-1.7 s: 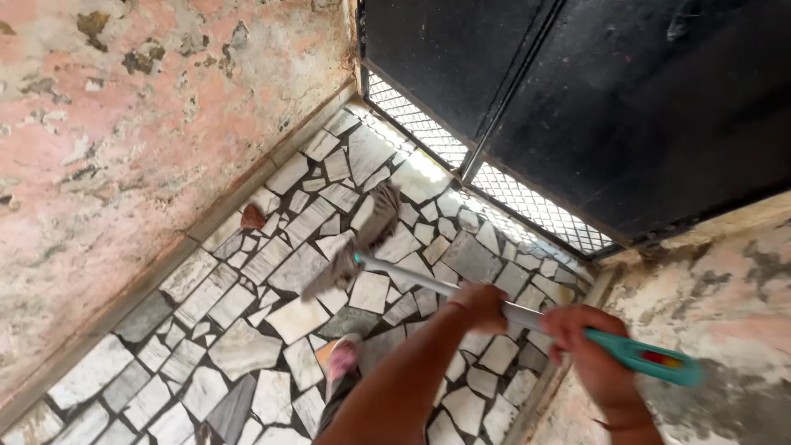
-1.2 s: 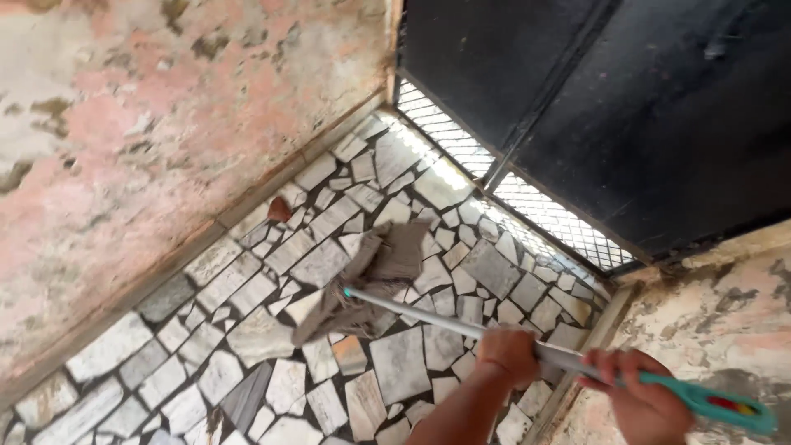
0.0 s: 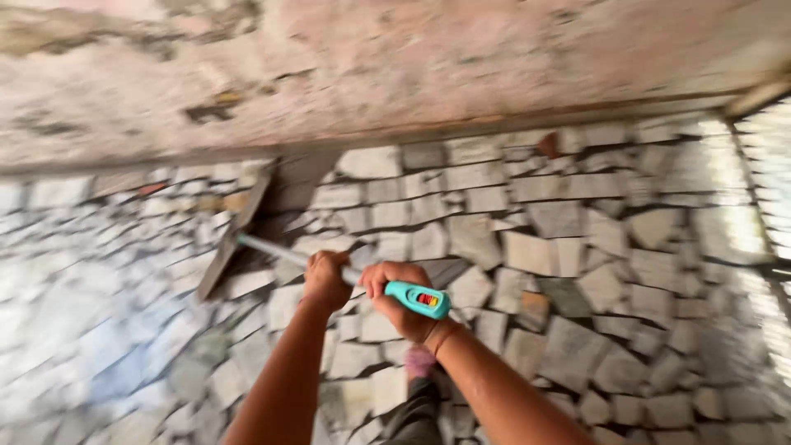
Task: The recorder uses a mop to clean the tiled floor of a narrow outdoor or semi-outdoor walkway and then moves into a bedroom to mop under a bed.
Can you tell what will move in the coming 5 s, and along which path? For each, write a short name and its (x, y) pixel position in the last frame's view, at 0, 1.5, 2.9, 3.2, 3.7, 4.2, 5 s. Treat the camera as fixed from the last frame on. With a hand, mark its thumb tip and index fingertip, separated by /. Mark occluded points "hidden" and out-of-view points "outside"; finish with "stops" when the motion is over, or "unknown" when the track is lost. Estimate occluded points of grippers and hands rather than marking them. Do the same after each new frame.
mop with grey pole, teal grip and cloth head: (309, 262) (272, 293) outside (46, 334) outside outside outside
left hand: (344, 271)/(344, 257) (323, 327)/(333, 309) outside (134, 363)/(150, 348) outside outside outside
right hand: (373, 297)/(379, 294) (269, 393)/(267, 396) outside outside outside outside outside

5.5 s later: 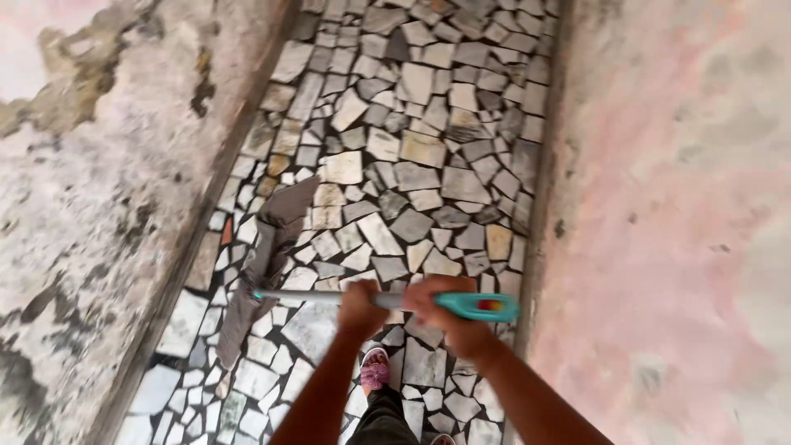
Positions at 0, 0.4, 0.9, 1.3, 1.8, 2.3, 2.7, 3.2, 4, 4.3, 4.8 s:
mop with grey pole, teal grip and cloth head: (346, 298) (574, 355) (590, 301) (539, 278) outside outside outside outside outside outside outside
left hand: (380, 302)/(377, 297) (622, 387)/(614, 381) (599, 354)/(595, 349) (532, 322)/(536, 312) outside outside outside outside outside outside outside
right hand: (418, 307)/(418, 309) outside (698, 405)/(702, 411) (575, 374)/(578, 377) outside outside outside outside outside outside outside

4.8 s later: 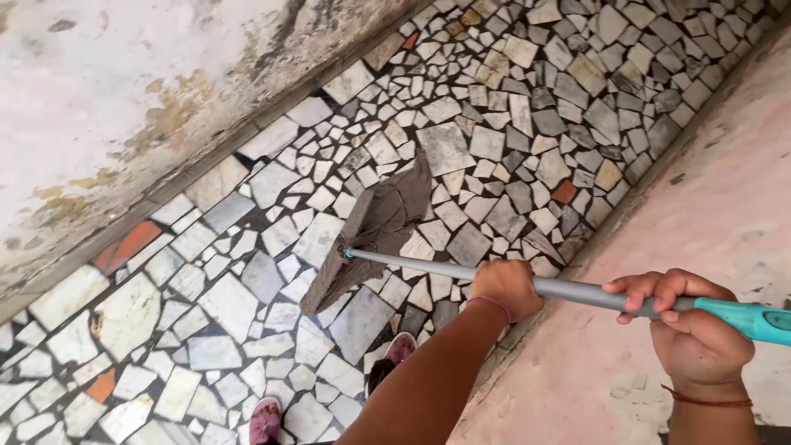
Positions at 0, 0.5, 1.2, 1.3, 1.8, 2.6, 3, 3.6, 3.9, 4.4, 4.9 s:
mop with grey pole, teal grip and cloth head: (470, 273) (85, 401) outside outside outside (470, 431) outside outside outside outside outside
left hand: (537, 296)/(526, 291) (185, 361)/(184, 359) outside outside outside outside outside outside outside outside outside
right hand: (682, 317)/(661, 316) (181, 390)/(171, 390) outside outside outside outside outside outside outside outside outside

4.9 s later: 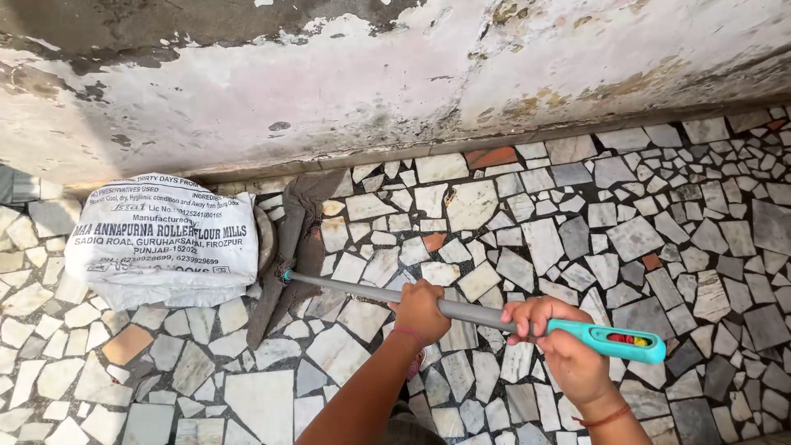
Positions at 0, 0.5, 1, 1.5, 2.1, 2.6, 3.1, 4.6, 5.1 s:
mop with grey pole, teal grip and cloth head: (395, 297) (547, 431) outside outside outside outside outside outside outside
left hand: (444, 312)/(444, 302) outside outside outside outside outside outside outside outside
right hand: (548, 339)/(540, 332) outside outside outside outside outside outside outside outside

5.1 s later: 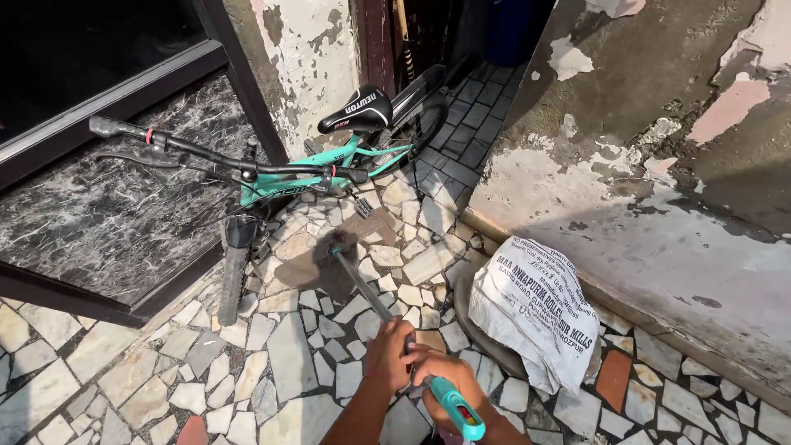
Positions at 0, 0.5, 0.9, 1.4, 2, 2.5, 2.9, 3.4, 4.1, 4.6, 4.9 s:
mop with grey pole, teal grip and cloth head: (383, 311) (368, 206) (421, 223) (492, 265) (499, 330) outside outside outside outside outside outside
left hand: (413, 353)/(411, 332) (387, 249)/(384, 229) (446, 265)/(457, 253) (516, 308)/(528, 306) (523, 372)/(523, 354) outside outside (291, 440)/outside (209, 430)/(200, 434) outside outside
right hand: (432, 378)/(421, 372) (399, 243)/(398, 238) (482, 275)/(486, 269) (557, 357)/(572, 344) (610, 422)/(613, 419) outside outside outside outside outside outside

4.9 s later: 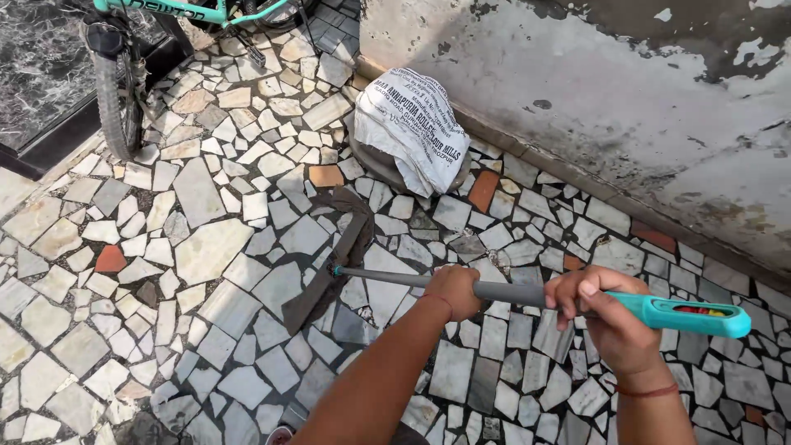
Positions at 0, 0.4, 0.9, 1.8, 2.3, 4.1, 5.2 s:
mop with grey pole, teal grip and cloth head: (433, 283) (454, 376) outside outside hidden hidden hidden
left hand: (477, 304)/(473, 298) (517, 386)/(510, 378) outside outside outside unknown
right hand: (589, 289)/(587, 313) (674, 439)/(669, 444) outside outside unknown

